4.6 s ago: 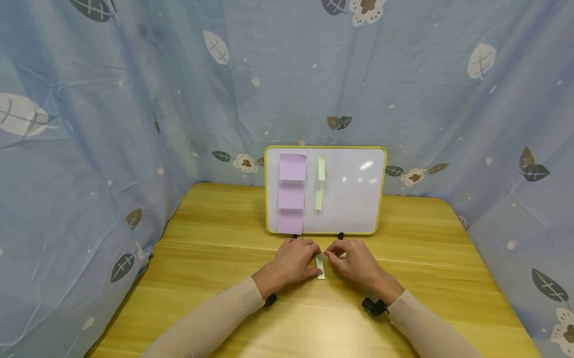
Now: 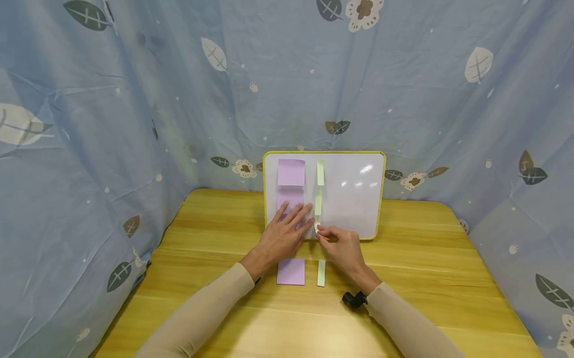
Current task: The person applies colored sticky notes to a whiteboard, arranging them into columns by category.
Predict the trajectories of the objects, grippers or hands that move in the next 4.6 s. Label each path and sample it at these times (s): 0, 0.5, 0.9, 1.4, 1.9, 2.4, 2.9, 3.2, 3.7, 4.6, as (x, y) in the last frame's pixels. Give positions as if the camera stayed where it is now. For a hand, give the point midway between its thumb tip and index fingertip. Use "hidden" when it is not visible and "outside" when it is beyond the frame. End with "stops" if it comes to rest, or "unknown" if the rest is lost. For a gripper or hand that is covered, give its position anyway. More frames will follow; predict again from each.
left hand: (306, 229) (308, 228) (308, 228) (309, 231) (311, 236) (305, 236) (305, 241) (308, 245) (317, 254) (343, 278)
right hand: (315, 236) (315, 236) (315, 237) (315, 237) (315, 241) (318, 242) (322, 244) (327, 245) (341, 249) (352, 274)

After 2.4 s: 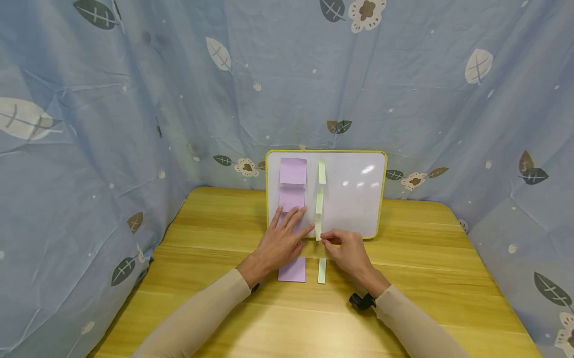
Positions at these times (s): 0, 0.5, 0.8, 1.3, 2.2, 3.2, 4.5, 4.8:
narrow blue sticky note pad: hidden hidden (362, 278) (362, 278) (361, 270) (338, 272) stops
left hand: (306, 235) (306, 239) (310, 243) (318, 252) (344, 276) unknown
right hand: (319, 240) (324, 242) (328, 243) (341, 247) (352, 271) (332, 274) (337, 273) (337, 271)

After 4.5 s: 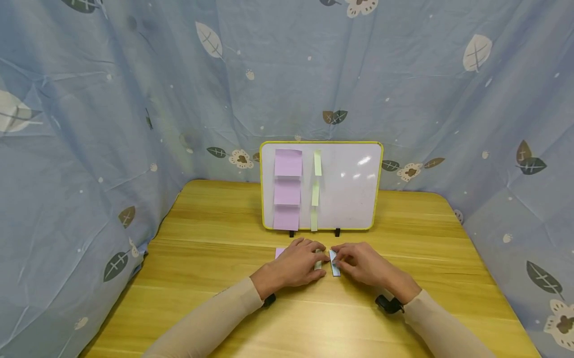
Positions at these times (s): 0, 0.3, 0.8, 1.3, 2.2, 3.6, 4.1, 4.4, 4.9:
narrow light blue sticky note: hidden (334, 259) (335, 258) (337, 252) (340, 245) (346, 200) (345, 184) (344, 174) (342, 162)
left hand: (326, 268) (328, 266) (334, 263) (334, 260) (335, 267) (340, 247) (333, 200) (328, 171) (330, 146)
right hand: (333, 265) (333, 263) (332, 257) (338, 249) (345, 240) (350, 204) (346, 194) (344, 185) (342, 173)

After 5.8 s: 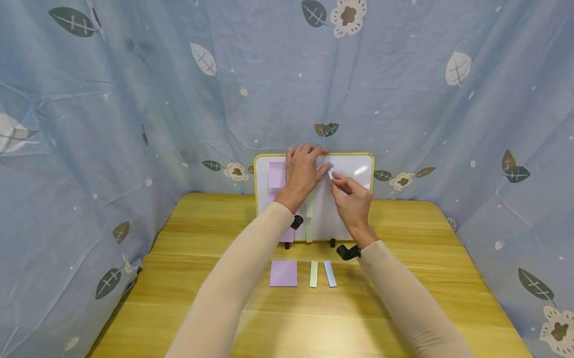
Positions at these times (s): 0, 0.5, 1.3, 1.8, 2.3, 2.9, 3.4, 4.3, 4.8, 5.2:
left hand: (327, 158) (330, 158) (328, 157) (324, 160) (320, 174) (318, 195) (316, 212) (314, 247) (315, 264) (318, 271)
right hand: (330, 181) (327, 181) (329, 185) (329, 195) (326, 206) (325, 227) (328, 243) (326, 268) (326, 275) (326, 279)

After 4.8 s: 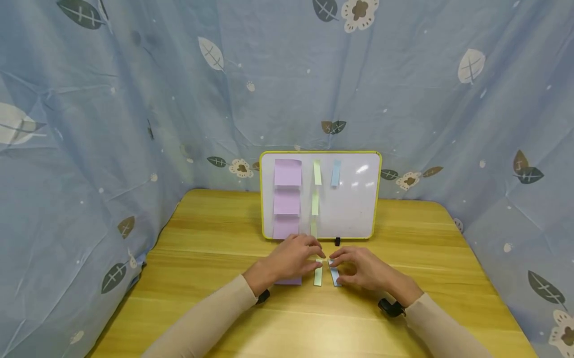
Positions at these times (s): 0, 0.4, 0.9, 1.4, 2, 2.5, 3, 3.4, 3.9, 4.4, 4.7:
narrow light blue sticky note: hidden hidden hidden (334, 269) (334, 270) (335, 269) (336, 266) (338, 264) (339, 262) stops
left hand: (320, 263) (323, 270) (325, 274) (325, 274) (330, 274) (332, 273) (331, 274) (331, 273) (331, 271) (331, 276) (332, 277)
right hand: (331, 275) (332, 278) (331, 280) (333, 279) (332, 270) (334, 267) (337, 263) (339, 261) (341, 257) (344, 254) (345, 252)

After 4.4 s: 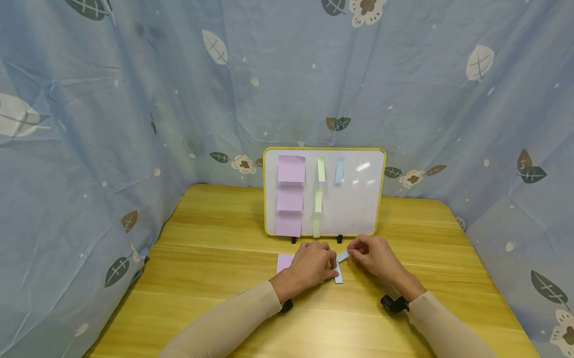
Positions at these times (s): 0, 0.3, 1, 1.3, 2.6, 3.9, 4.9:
narrow light blue sticky note: (343, 256) (343, 254) (344, 251) (350, 245) (348, 209) (344, 200) (341, 197)
left hand: (333, 273) (334, 274) (334, 274) (333, 274) (335, 250) (330, 161) (333, 165)
right hand: (346, 251) (348, 250) (349, 246) (354, 243) (353, 220) (344, 210) (341, 207)

